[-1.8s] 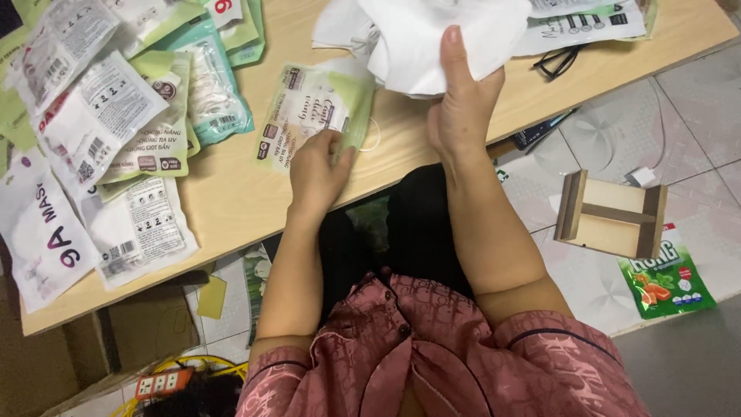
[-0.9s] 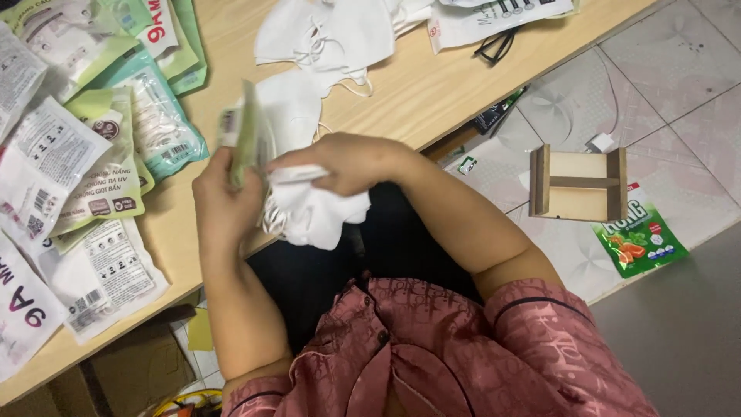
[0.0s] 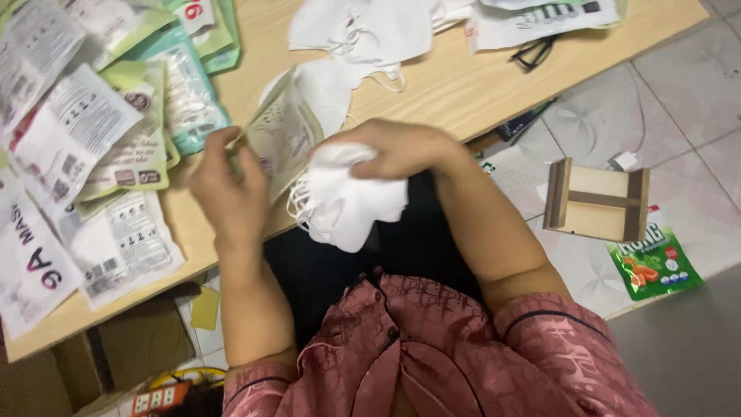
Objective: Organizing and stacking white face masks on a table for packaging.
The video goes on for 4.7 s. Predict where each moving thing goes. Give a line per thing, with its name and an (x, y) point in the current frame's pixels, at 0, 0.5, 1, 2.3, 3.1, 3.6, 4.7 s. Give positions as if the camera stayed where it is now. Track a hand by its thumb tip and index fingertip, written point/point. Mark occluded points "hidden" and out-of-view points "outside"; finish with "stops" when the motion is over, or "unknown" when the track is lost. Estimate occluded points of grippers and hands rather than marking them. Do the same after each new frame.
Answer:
green and clear mask pouch: (278, 133) (252, 109) (232, 106) (312, 193) (338, 131) (143, 124) (49, 83)
bundle of white masks: (345, 197) (321, 122) (315, 125) (313, 218) (330, 166) (121, 119) hidden
white face mask: (324, 90) (324, 90) (324, 90) (324, 90) (324, 90) (324, 90) (308, 107)
left hand: (240, 148)/(239, 133) (249, 131)/(244, 118) (288, 126)/(284, 102) (303, 183)/(276, 166) (311, 203)/(292, 177) (73, 151)/(55, 153) (255, 92)/(263, 92)
right hand: (353, 172)/(316, 156) (354, 121)/(335, 70) (320, 126)/(325, 108) (322, 170)/(307, 149) (332, 79)/(339, 63) (340, 91)/(335, 93) (313, 101)/(322, 73)

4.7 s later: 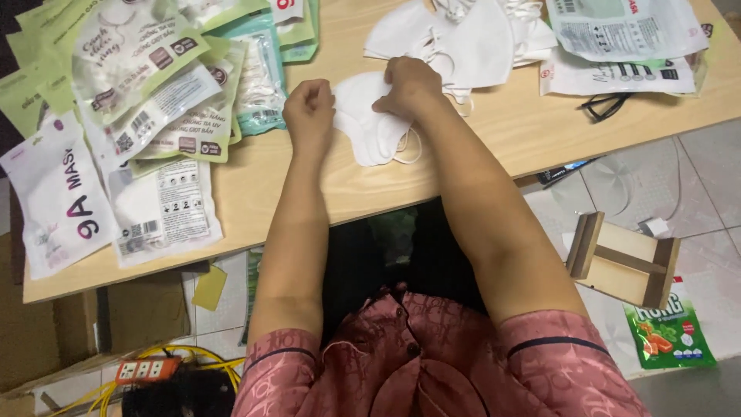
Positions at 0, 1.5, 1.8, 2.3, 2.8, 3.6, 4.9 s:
stack of white masks: hidden (289, 76) (324, 89) (336, 116) (312, 82) (329, 86) (359, 100)
white face mask: (368, 114) (290, 76) (325, 89) hidden hidden hidden hidden
white face mask: hidden (354, 108) (384, 80) (351, 70) hidden hidden hidden
white face mask: hidden hidden hidden hidden (377, 100) (396, 63) (359, 97)
left hand: (325, 90)/(332, 92) (288, 72)/(276, 59) (296, 82)/(292, 69) (297, 62)/(311, 65) (309, 83)/(285, 58) (305, 81)/(297, 68) (323, 68)/(334, 76)
right hand: (374, 109)/(388, 85) (379, 101)/(384, 73) (415, 56)/(414, 47) (394, 43)/(396, 49) (391, 92)/(409, 67) (412, 46)/(416, 41) unknown

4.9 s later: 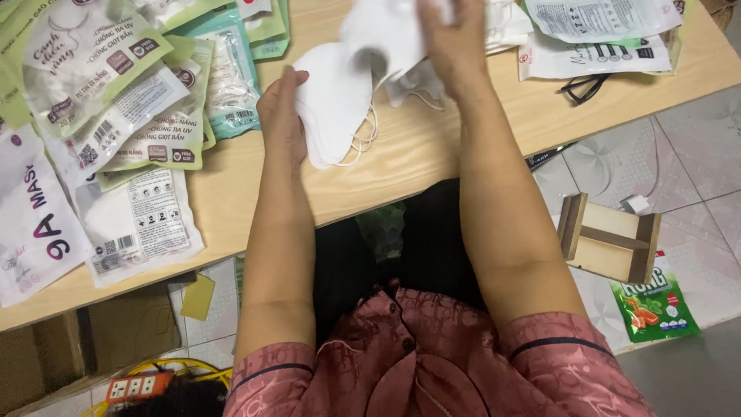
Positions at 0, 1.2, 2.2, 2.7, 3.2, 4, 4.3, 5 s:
stack of white masks: (333, 102) (330, 108) (344, 139) (343, 147) (345, 139) (323, 99) (328, 105) (327, 106)
white face mask: hidden (394, 52) (332, 81) (348, 106) (348, 106) (325, 85) hidden hidden
white face mask: hidden hidden (437, 59) (437, 59) (437, 59) (399, 66) (398, 73) (392, 77)
left hand: (293, 71)/(306, 78) (293, 98)/(302, 83) (320, 93)/(319, 83) (328, 106)/(326, 99) (322, 91)/(323, 89) (291, 85)/(276, 64) (293, 91)/(298, 76) (292, 91)/(300, 77)

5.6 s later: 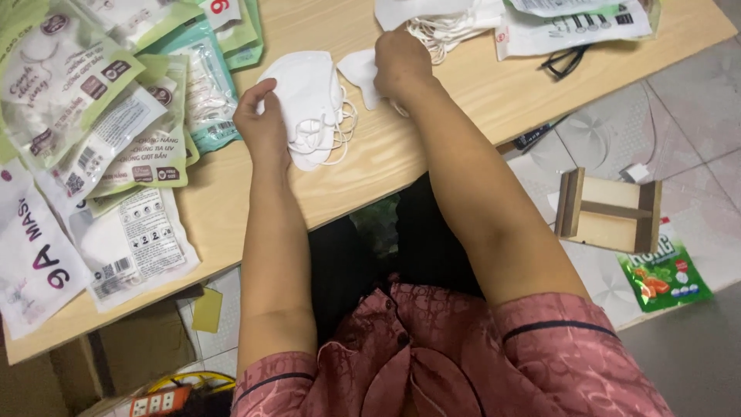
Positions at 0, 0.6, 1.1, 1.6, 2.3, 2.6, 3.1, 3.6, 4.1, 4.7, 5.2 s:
stack of white masks: (306, 107) (319, 110) (319, 110) (317, 116) (323, 114) (325, 112) (325, 113) (315, 111) (325, 107) stops
white face mask: (361, 74) (318, 90) (317, 89) hidden hidden hidden hidden hidden hidden hidden hidden
white face mask: (408, 12) (408, 12) (402, 3) (309, 77) (321, 99) (324, 99) (323, 100) hidden hidden hidden hidden
white face mask: hidden hidden hidden hidden outside (382, 22) (382, 27) (317, 79) (335, 91) stops
left hand: (268, 98)/(274, 82) (288, 90)/(283, 86) (283, 93)/(284, 81) (270, 76)/(281, 76) (292, 97)/(276, 67) (293, 92)/(297, 83) (294, 94)/(298, 85) (282, 74)/(288, 78) (286, 94)/(282, 77) (289, 92)/(291, 81) (288, 92)/(292, 81)
right hand: (389, 79)/(388, 65) (352, 52)/(343, 42) (383, 15)/(378, 14) (329, 34)/(331, 36) outside (402, 58)/(404, 58) (410, 26)/(423, 11) (328, 110)/(322, 103) outside outside/(408, 1) outside/(407, 1)

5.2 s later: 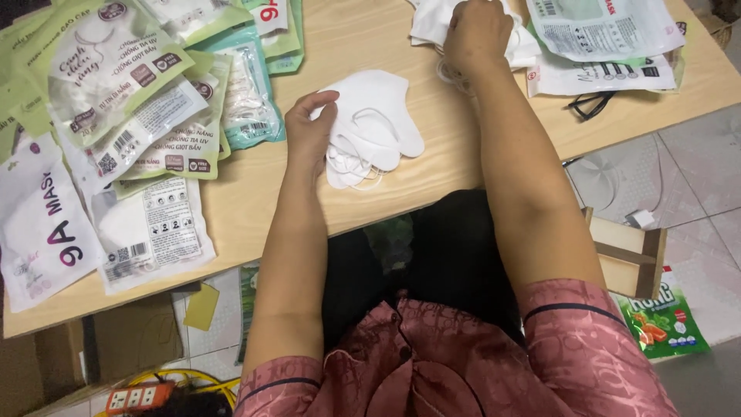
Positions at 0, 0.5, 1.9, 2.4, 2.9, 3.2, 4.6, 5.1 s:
stack of white masks: (367, 124) (367, 125) (364, 133) (350, 118) (339, 121) (334, 119) (349, 84) (348, 81)
white face mask: (438, 21) (437, 30) (364, 60) (351, 92) hidden hidden hidden hidden
left hand: (331, 106)/(336, 96) (331, 107)/(336, 97) (302, 77)/(325, 103) (321, 96)/(311, 86) (326, 99)/(318, 84) (299, 86)/(339, 77) (298, 87)/(326, 77) (310, 85)/(324, 63)
right hand: (460, 29)/(453, 35) (459, 61)/(459, 37) (397, 48)/(394, 44) (397, 89)/(374, 72) (341, 92)/(350, 26) (359, 101)/(365, 94) (355, 106)/(363, 89) (357, 103)/(368, 96)

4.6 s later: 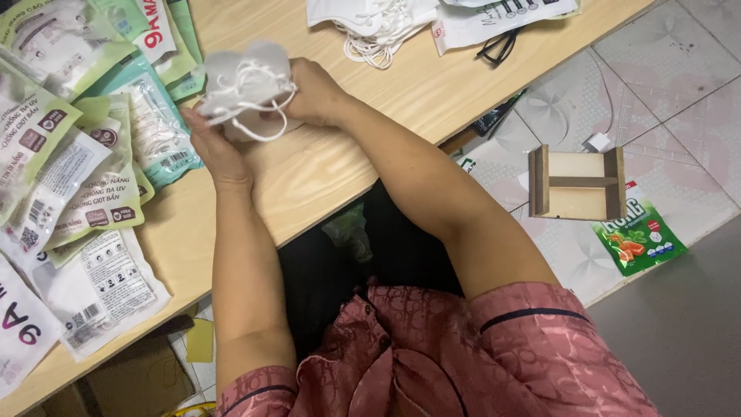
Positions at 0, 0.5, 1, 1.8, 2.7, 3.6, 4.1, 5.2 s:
stack of white masks: (245, 93) (243, 90) (259, 99) (240, 116) (214, 108) (219, 109) (218, 108) (213, 115)
left hand: (184, 112)/(219, 91) (195, 106)/(213, 76) (260, 122)/(245, 99) (242, 116)/(220, 91) (199, 107)/(212, 87) (198, 108)/(217, 88) (195, 109)/(218, 88) (192, 110)/(221, 90)
right hand: (260, 113)/(265, 93) (261, 110)/(273, 98) (275, 123)/(283, 97) (275, 116)/(274, 94) (256, 94)/(249, 68) (248, 87)/(245, 90) (249, 85)/(250, 96) (230, 115)/(228, 98)

